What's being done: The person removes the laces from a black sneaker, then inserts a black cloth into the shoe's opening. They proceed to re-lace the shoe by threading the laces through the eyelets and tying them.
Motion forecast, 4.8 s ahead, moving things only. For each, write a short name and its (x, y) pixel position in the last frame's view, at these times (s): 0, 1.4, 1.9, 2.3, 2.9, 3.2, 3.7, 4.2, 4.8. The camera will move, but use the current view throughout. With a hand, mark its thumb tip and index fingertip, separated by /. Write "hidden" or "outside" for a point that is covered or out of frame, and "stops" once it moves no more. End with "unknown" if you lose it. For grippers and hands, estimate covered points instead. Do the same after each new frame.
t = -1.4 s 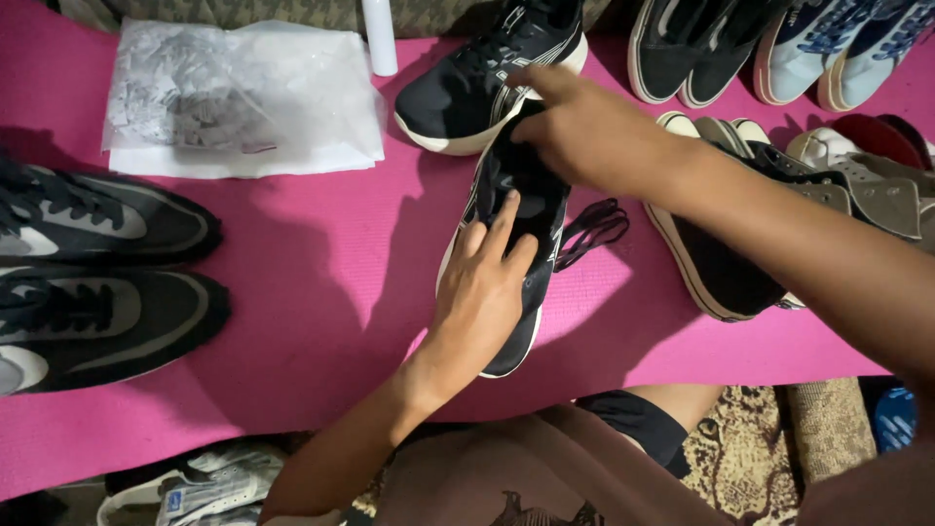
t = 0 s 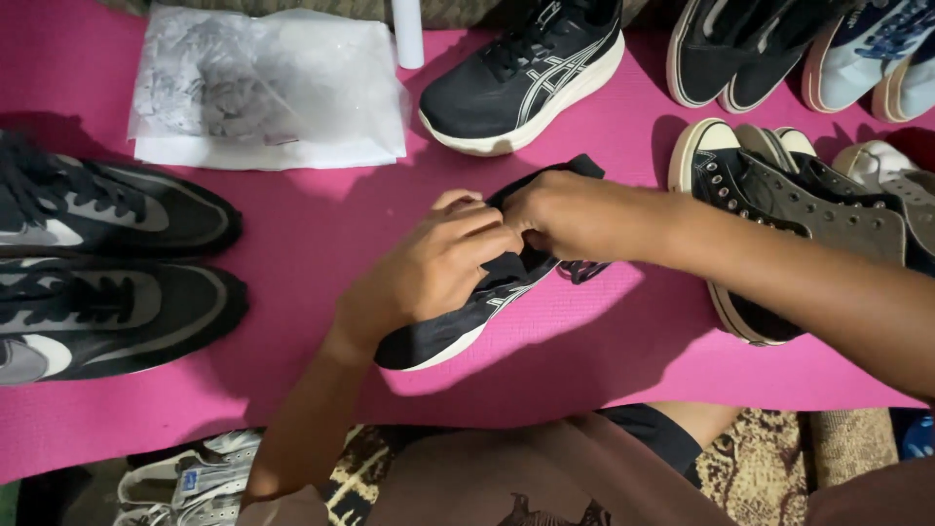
left hand: (488, 258)/(523, 249) (472, 266)/(487, 259) (472, 258)/(485, 259) (480, 257)/(498, 252) (483, 259)/(503, 259) (481, 253)/(509, 254) (476, 255)/(504, 254) (453, 289)/(470, 284) (468, 282)/(487, 281)
right hand: (518, 250)/(516, 258) (503, 238)/(508, 245) (510, 239)/(502, 218) (496, 226)/(494, 226) (534, 234)/(486, 223) (508, 245)/(510, 222) (504, 252)/(514, 228) (514, 240)/(494, 241) (511, 247)/(489, 238)

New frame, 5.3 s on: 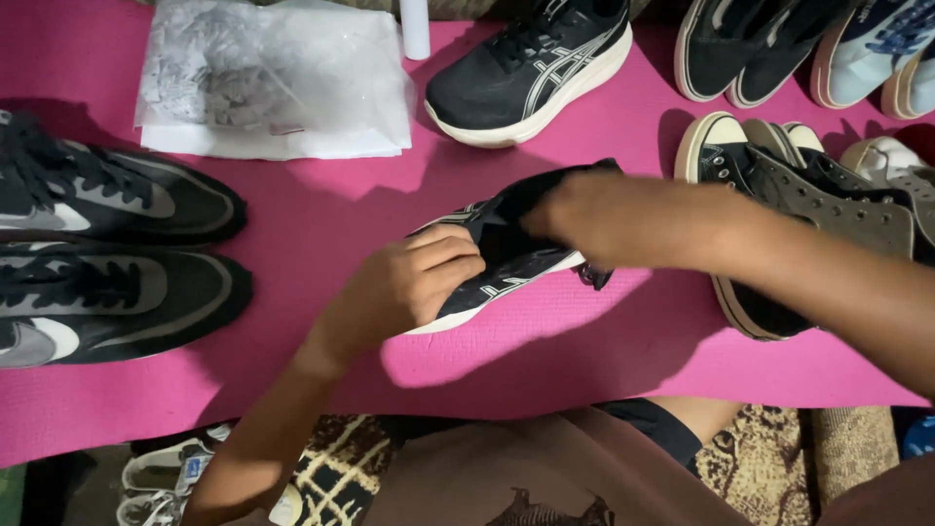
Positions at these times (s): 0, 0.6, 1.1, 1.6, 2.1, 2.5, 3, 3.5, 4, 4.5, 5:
black Asics sneaker, unlaced: (494, 254) (517, 260) (517, 257) (507, 261) (517, 258) (518, 255) (519, 256) (523, 261) (522, 266) (546, 265) (554, 259)
black shoelace: (596, 275) (596, 275) (596, 275) (596, 275) (596, 275) (596, 275) (596, 275) (596, 275) (596, 275) (596, 275) (639, 239)
left hand: (464, 265)/(486, 269) (522, 255)/(548, 244) (526, 259)/(539, 247) (535, 193)/(544, 185) (544, 180)/(543, 161) (518, 181)/(531, 173) (498, 167)/(522, 164) (528, 174)/(513, 183) (533, 169)/(515, 191) (558, 177)/(541, 193) (554, 178)/(539, 194)
right hand: (583, 242)/(553, 249) (561, 199)/(549, 203) (567, 187)/(548, 185) (578, 239)/(572, 223) (554, 185)/(531, 189) (575, 185)/(552, 198) (555, 177)/(552, 181) (545, 159)/(538, 176) (542, 147)/(531, 175) (598, 140)/(588, 132) (607, 297)/(592, 260)

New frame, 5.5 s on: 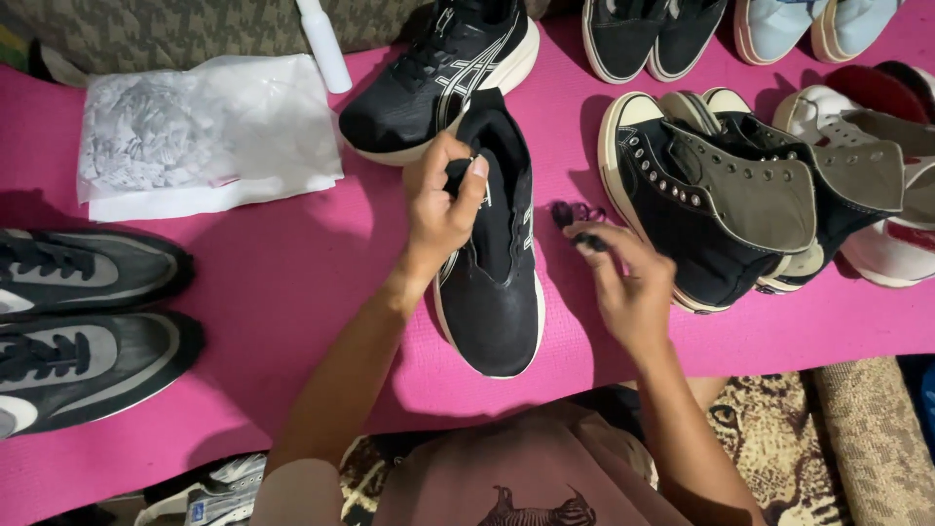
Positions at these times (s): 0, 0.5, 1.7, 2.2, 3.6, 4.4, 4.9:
black shoelace: (581, 228) (542, 101) (463, 83) (456, 86) (421, 82) (518, 94) (563, 109)
left hand: (475, 156)/(470, 172) (444, 98)/(463, 102) (426, 111)/(413, 96) (435, 120)/(415, 117) (289, 79)/(287, 67) (220, 73)/(227, 64) (216, 69)/(206, 55)
right hand: (577, 244)/(570, 237) (567, 61)/(562, 67) (542, 76)/(537, 70) (520, 87)/(521, 82) (567, 70)/(576, 51) (890, 146)/(911, 152) unknown

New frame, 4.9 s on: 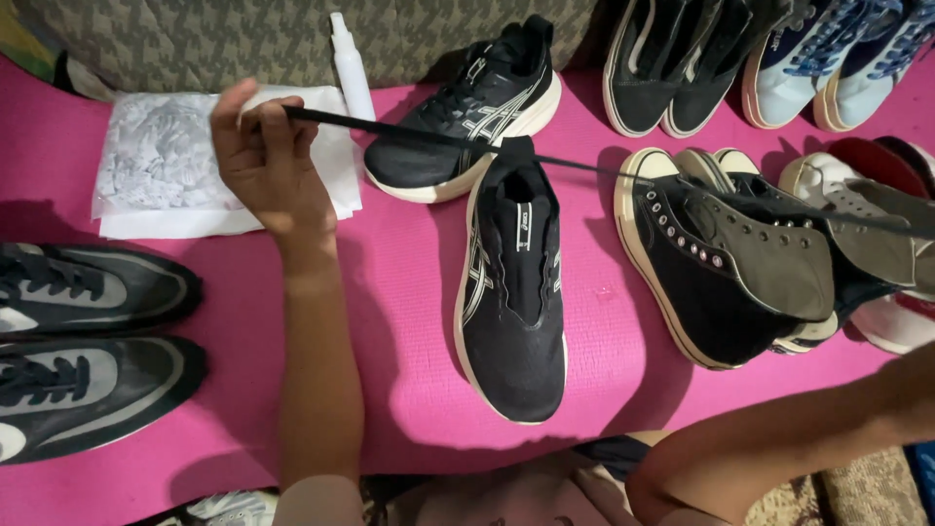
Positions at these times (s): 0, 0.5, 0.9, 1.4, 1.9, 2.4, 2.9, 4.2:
black Asics sneaker, unlaced: (513, 286) (513, 286) (516, 279) (520, 268) stops
black shoelace: (599, 169) (578, 346) (514, 345) (505, 329) (513, 324) (475, 258) (494, 209) (484, 277)
left hand: (265, 107)/(255, 93) (388, 225)/(412, 181) (462, 289)/(503, 260) (466, 281)/(514, 245) (454, 235)/(467, 220) (455, 193)/(462, 166) (427, 163)/(424, 144) (409, 224)/(373, 175)

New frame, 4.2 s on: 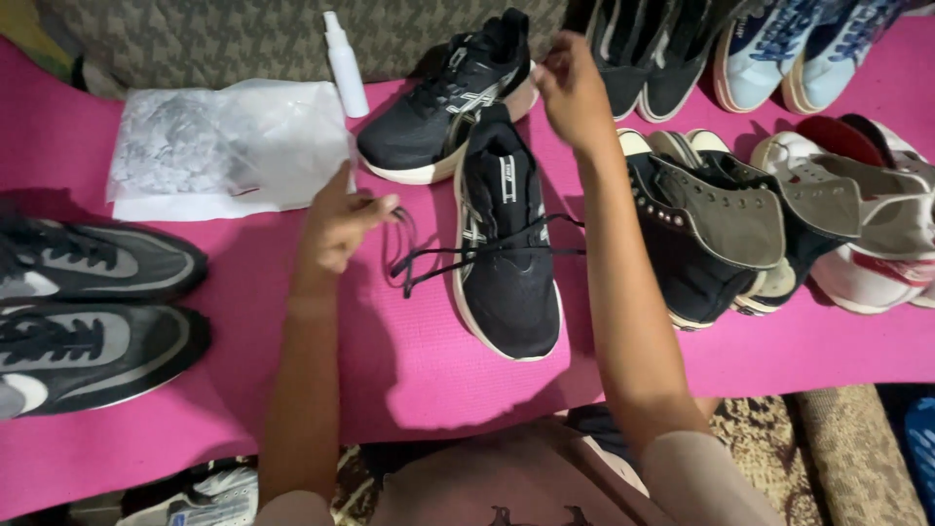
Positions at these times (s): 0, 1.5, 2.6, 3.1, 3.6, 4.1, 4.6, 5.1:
black Asics sneaker, unlaced: (505, 237) (505, 232) (485, 228) stops
black shoelace: (467, 251) (470, 243) (436, 244) (453, 231) (480, 206) (372, 196) (388, 239) (321, 242)
black Asics sneaker, laced: (450, 105) (457, 86) stops
left hand: (394, 198)/(363, 156) (454, 224)/(433, 184) (422, 217)/(402, 168) (439, 217)/(453, 167) (480, 206)/(479, 217) (242, 196)/(242, 196) (391, 203)/(402, 172) (517, 205)/(520, 240)
right hand: (535, 70)/(546, 46) (538, 174)/(518, 158) (453, 221)/(445, 210) (473, 208)/(466, 189) (498, 203)/(497, 195) (593, 179)/(596, 175) (547, 190)/(547, 190) (529, 203)/(527, 208)

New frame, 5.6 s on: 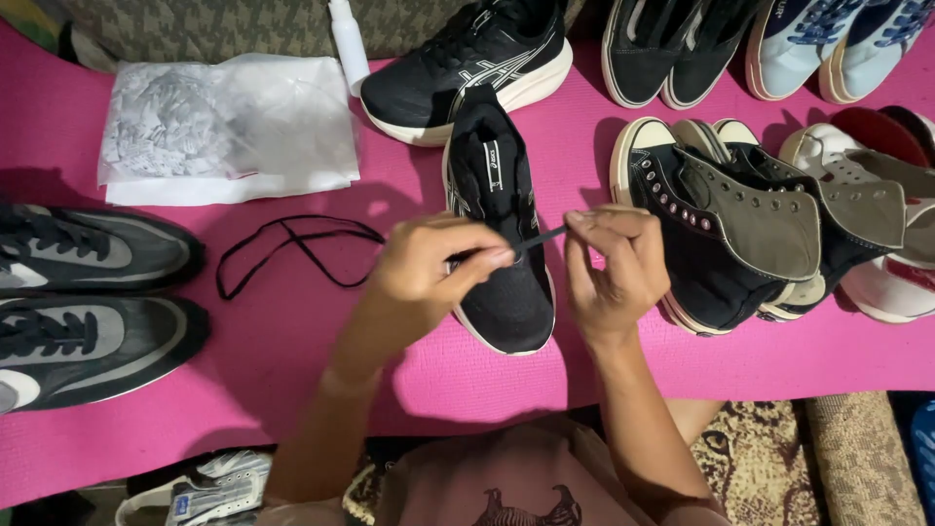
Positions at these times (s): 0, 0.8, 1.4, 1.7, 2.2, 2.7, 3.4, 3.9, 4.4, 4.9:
left hand: (508, 255)/(507, 266) (424, 254)/(429, 236) (522, 270)/(513, 250) (532, 272)/(524, 253) (536, 269)/(527, 253) (526, 258)/(525, 259) (518, 255)/(525, 254) (518, 253)/(518, 255) (513, 250)/(511, 243) (489, 232)/(492, 234)
right hand: (571, 214)/(569, 220) (580, 241)/(582, 240) (546, 253)/(554, 245) (547, 253)/(555, 245) (553, 253)/(561, 250) (540, 256)/(545, 258) (538, 258)/(543, 256) (535, 257)/(547, 255) (525, 265)/(532, 265) (541, 263)/(534, 257)

